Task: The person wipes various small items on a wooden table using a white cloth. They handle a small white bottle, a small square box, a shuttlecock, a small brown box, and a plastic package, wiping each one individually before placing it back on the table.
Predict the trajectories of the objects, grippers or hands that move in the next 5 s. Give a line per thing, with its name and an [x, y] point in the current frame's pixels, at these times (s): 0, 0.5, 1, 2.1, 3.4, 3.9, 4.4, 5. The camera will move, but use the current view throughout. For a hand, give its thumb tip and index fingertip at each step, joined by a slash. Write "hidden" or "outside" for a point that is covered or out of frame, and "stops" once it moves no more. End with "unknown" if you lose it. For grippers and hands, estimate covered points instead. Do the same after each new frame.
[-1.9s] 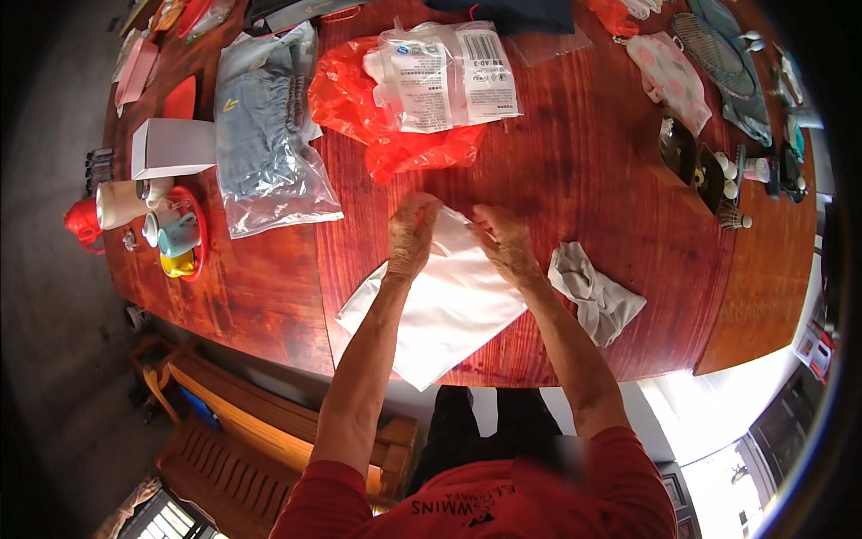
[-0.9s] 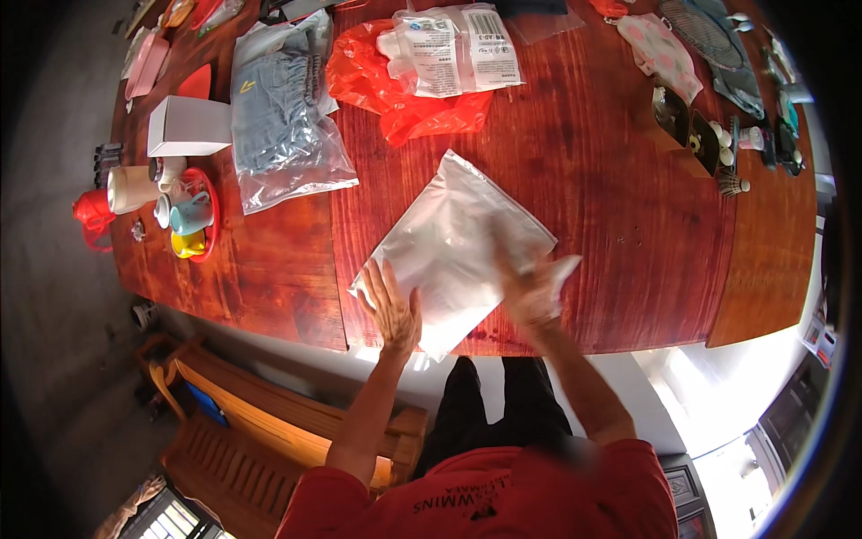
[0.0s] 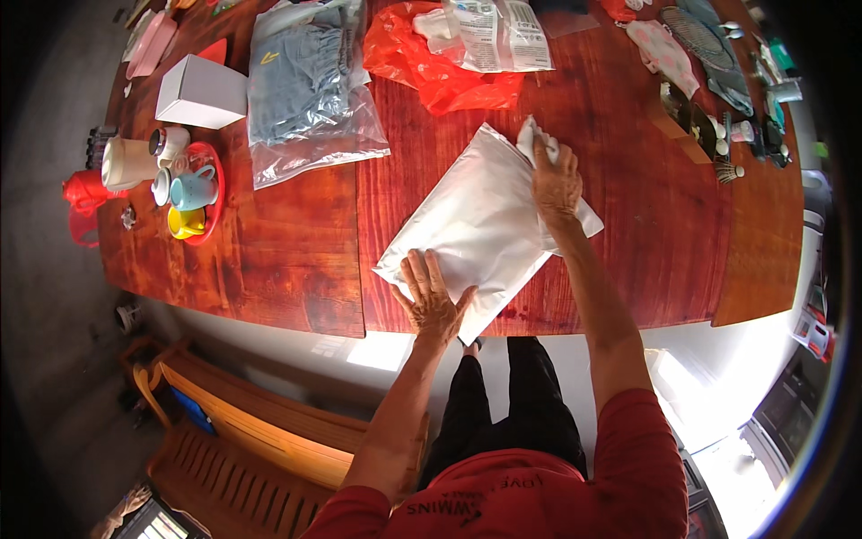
white plastic zip package labeled BEIERXIONG: [474, 229] [480, 226] [463, 231] [470, 239] [471, 230] [471, 242] [468, 246] [470, 239]
white wiping cloth: [555, 182] [579, 254] [554, 213] [464, 192] [498, 241] [479, 179] [483, 149] [491, 164]
left hand: [475, 290]/[427, 253] [496, 317]/[466, 255] [543, 287]/[527, 237] [540, 301]/[524, 263] [508, 330]/[488, 295] [504, 334]/[486, 296] [502, 331]/[484, 297] [496, 293]/[477, 251]
right hand: [535, 169]/[526, 140] [559, 230]/[559, 202] [530, 215]/[517, 202] [459, 210]/[437, 201] [489, 261]/[474, 259] [473, 194]/[453, 188] [461, 165]/[447, 148] [475, 184]/[460, 170]

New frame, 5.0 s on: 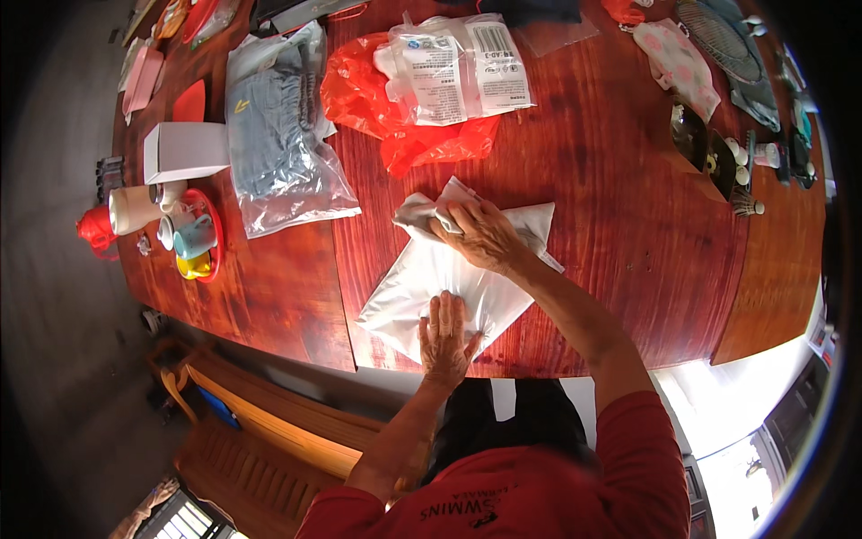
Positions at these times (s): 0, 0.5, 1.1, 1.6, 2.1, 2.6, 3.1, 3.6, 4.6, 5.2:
white plastic zip package labeled BEIERXIONG: [455, 280] [461, 285] [459, 285] [458, 286] [465, 286] [458, 283] [457, 283] [465, 282] [482, 327] [471, 286]
white wiping cloth: [465, 222] [488, 221] [504, 236] [502, 237] [480, 219] [449, 249] [581, 252] [446, 346] [519, 371] [572, 355]
left hand: [478, 336]/[458, 299] [456, 231]/[455, 216] [467, 201]/[465, 197] [467, 205]/[467, 201] [429, 257]/[412, 225] [440, 313]/[405, 279] [417, 299]/[384, 272] [413, 283]/[379, 266] [419, 340]/[416, 336] [454, 347]/[456, 329]
right hand: [453, 235]/[437, 223] [446, 228]/[439, 208] [451, 242]/[440, 226] [456, 246]/[449, 223] [466, 229]/[457, 205] [448, 264]/[425, 250] [575, 248]/[591, 217] [435, 361]/[423, 350] [521, 373]/[532, 349] [571, 354]/[596, 337]

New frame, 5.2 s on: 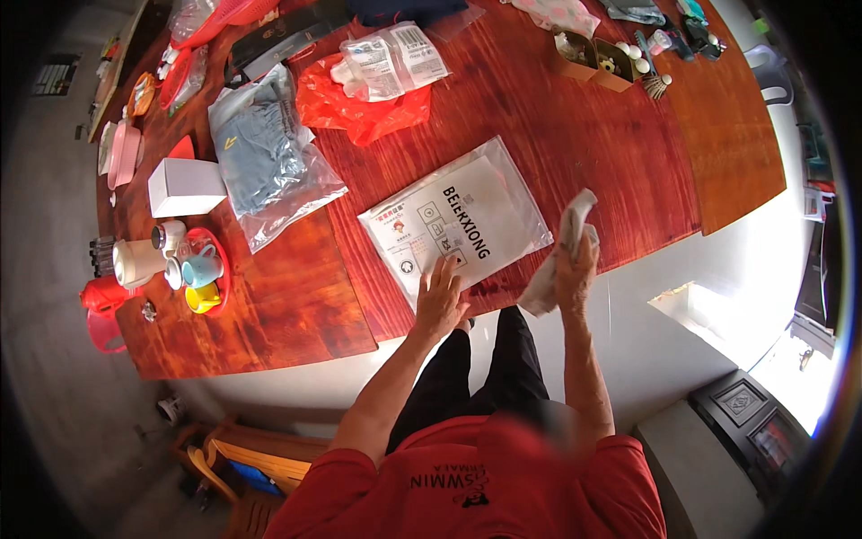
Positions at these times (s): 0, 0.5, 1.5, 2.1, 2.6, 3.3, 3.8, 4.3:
white plastic zip package labeled BEIERXIONG: [455, 226] [458, 221] [458, 223] [463, 218] [471, 222] [440, 182] [393, 196] [313, 274]
white wiping cloth: [563, 249] [446, 231] [477, 186] [579, 221] [577, 214] [556, 244] [568, 287] [550, 355]
left hand: [460, 295]/[456, 274] [456, 294]/[414, 237] [455, 294]/[414, 235] [455, 268]/[415, 224] [459, 206]/[445, 202] [380, 207]/[366, 182] [221, 263]/[260, 201] [198, 337]/[186, 285]
right hand: [562, 249]/[576, 225] [456, 242]/[439, 222] [476, 210]/[469, 183] [577, 233]/[578, 208] [575, 229]/[577, 202] [515, 212]/[510, 171] [534, 204]/[527, 155] [509, 269]/[505, 210]

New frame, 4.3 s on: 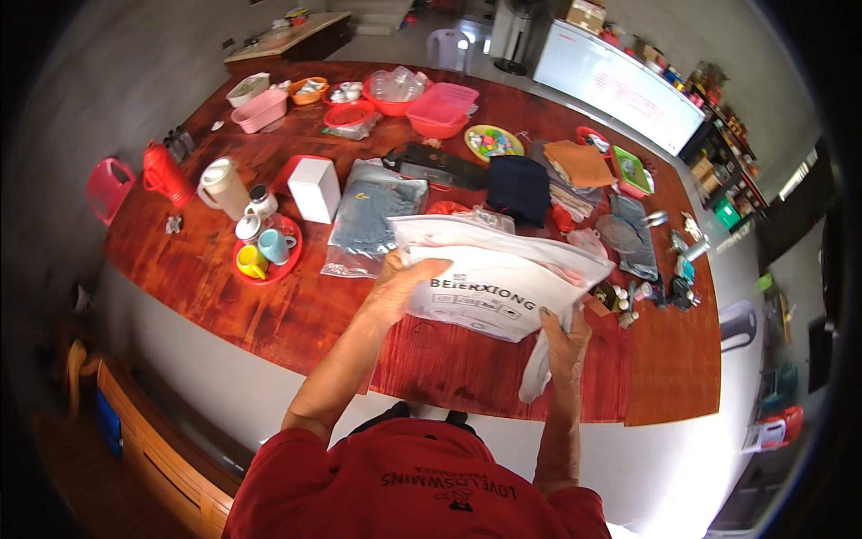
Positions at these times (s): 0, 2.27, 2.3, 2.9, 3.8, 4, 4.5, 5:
white plastic zip package labeled BEIERXIONG: [493, 278] [348, 277] [351, 278] [357, 274] [362, 278] [398, 284] [377, 291] [462, 305]
white wiping cloth: [543, 357] [497, 326] [499, 316] [395, 371] [402, 371] [411, 344] [434, 361] [498, 392]
left hand: [440, 261]/[440, 243] [383, 261]/[401, 267] [383, 262]/[400, 268] [393, 265]/[410, 271] [385, 256]/[403, 263] [392, 254]/[410, 261] [365, 251]/[384, 259] [415, 285]/[419, 283]
right hand: [543, 312]/[549, 293] [496, 338]/[506, 313] [494, 334]/[505, 308] [405, 394]/[381, 378] [410, 386]/[405, 364] [414, 355]/[394, 318] [408, 368]/[433, 330] [489, 333]/[483, 326]

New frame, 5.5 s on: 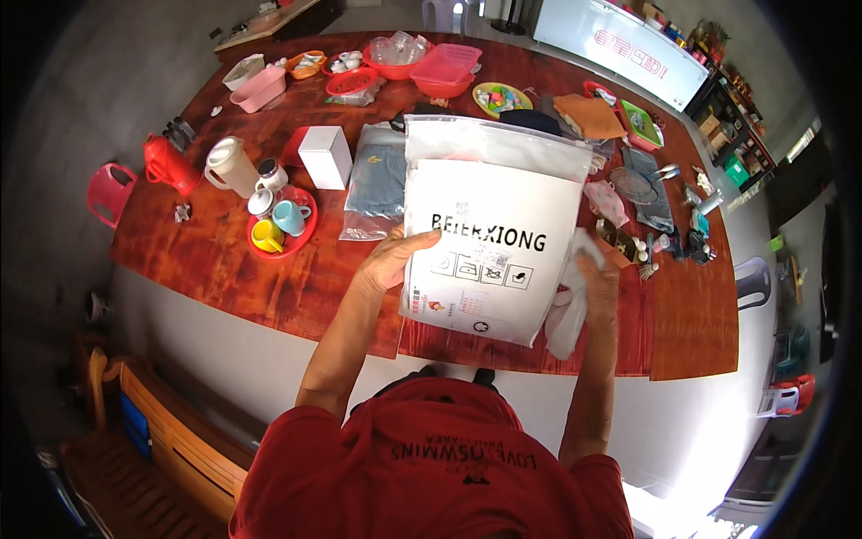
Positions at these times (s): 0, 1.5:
white wiping cloth: [572, 296] [503, 279]
left hand: [440, 234]/[449, 221] [453, 250]/[456, 231]
right hand: [578, 252]/[574, 241] [497, 282]/[504, 251]

